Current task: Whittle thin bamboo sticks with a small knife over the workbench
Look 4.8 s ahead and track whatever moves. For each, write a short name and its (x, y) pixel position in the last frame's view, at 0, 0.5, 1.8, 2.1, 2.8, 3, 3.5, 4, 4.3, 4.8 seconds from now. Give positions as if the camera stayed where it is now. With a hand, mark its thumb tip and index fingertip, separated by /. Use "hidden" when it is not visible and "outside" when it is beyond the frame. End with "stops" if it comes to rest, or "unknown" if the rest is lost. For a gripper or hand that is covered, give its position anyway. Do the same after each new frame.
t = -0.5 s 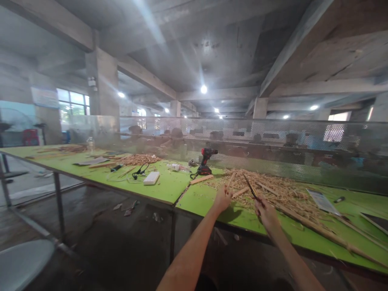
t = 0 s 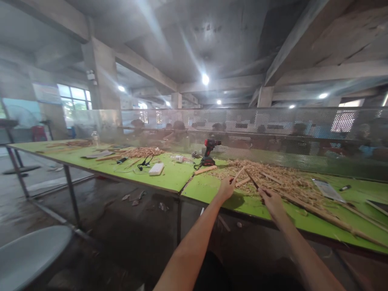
small carving knife: (253, 181) (256, 184) (250, 186) (250, 185) (252, 189) (252, 188) (264, 189) (255, 190) (255, 187) (268, 192)
right hand: (257, 188)/(256, 191) (257, 188)/(256, 189) (252, 190)/(248, 190) (255, 190)/(249, 191) (255, 190)/(251, 189) (255, 192)/(249, 192) (263, 190)/(258, 191) (255, 191)/(252, 195) (257, 190)/(255, 195) (267, 190)/(261, 195)

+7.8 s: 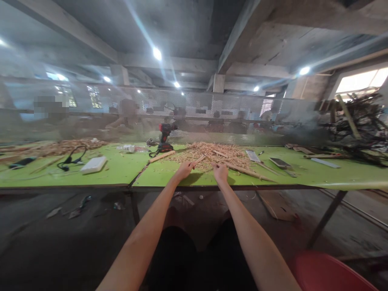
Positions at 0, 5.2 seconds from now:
small carving knife: (214, 165) (184, 159)

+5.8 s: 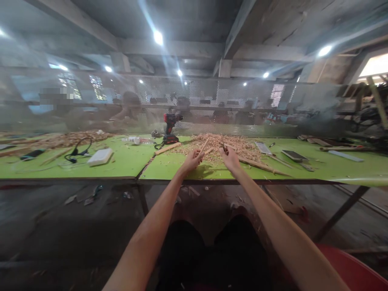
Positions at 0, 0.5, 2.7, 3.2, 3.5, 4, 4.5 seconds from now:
small carving knife: (224, 146) (208, 148) hidden (208, 170) (208, 172) (208, 175) (225, 156)
thin pale bamboo stick: (203, 147) (199, 145) (201, 167) (200, 172) (199, 176) (202, 182) (204, 186)
left hand: (207, 152)/(203, 154) (204, 148)/(202, 153) (207, 177)/(204, 169) (203, 182)/(202, 176) (204, 186)/(202, 179) (204, 193)/(205, 186) (205, 198)/(205, 189)
right hand: (220, 148)/(221, 153) (216, 152)/(214, 152) unknown

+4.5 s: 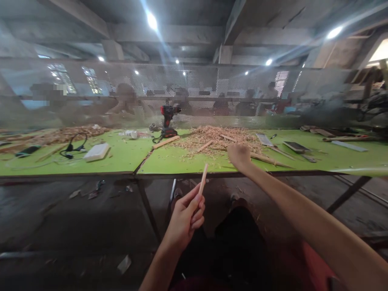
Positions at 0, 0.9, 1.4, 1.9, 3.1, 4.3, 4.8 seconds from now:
small carving knife: (226, 149) (230, 154) (215, 178) (231, 156) (227, 181) (242, 168) (223, 195)
thin pale bamboo stick: (203, 180) (202, 190) (207, 190) (203, 192) (202, 201) (199, 193) (213, 203)
left hand: (204, 192)/(204, 183) (203, 200)/(207, 193) (208, 200)/(212, 193) (202, 204)/(207, 196) (202, 207)/(210, 202) (202, 209)/(205, 197) (209, 213)/(214, 203)
right hand: (235, 150)/(234, 153) (236, 156)/(234, 158) (226, 171)/(223, 174) (238, 158)/(236, 160) (227, 184)/(228, 189) (243, 175)/(233, 166) (231, 196)/(221, 187)

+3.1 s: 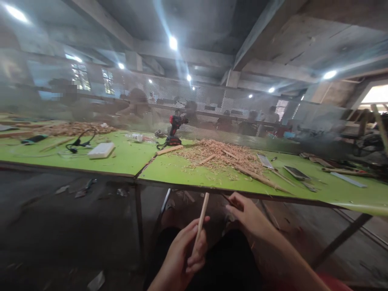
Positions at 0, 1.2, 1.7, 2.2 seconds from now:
small carving knife: (228, 200) (243, 188) (223, 214) (218, 213)
thin pale bamboo stick: (202, 218) (199, 209) (212, 222) (207, 214)
left hand: (202, 225)/(209, 220) (202, 226)/(205, 214) (208, 232)/(212, 221) (202, 226)/(205, 214)
right hand: (227, 202)/(228, 208) (244, 195)/(234, 185) (231, 217)/(221, 205) (225, 217)/(218, 212)

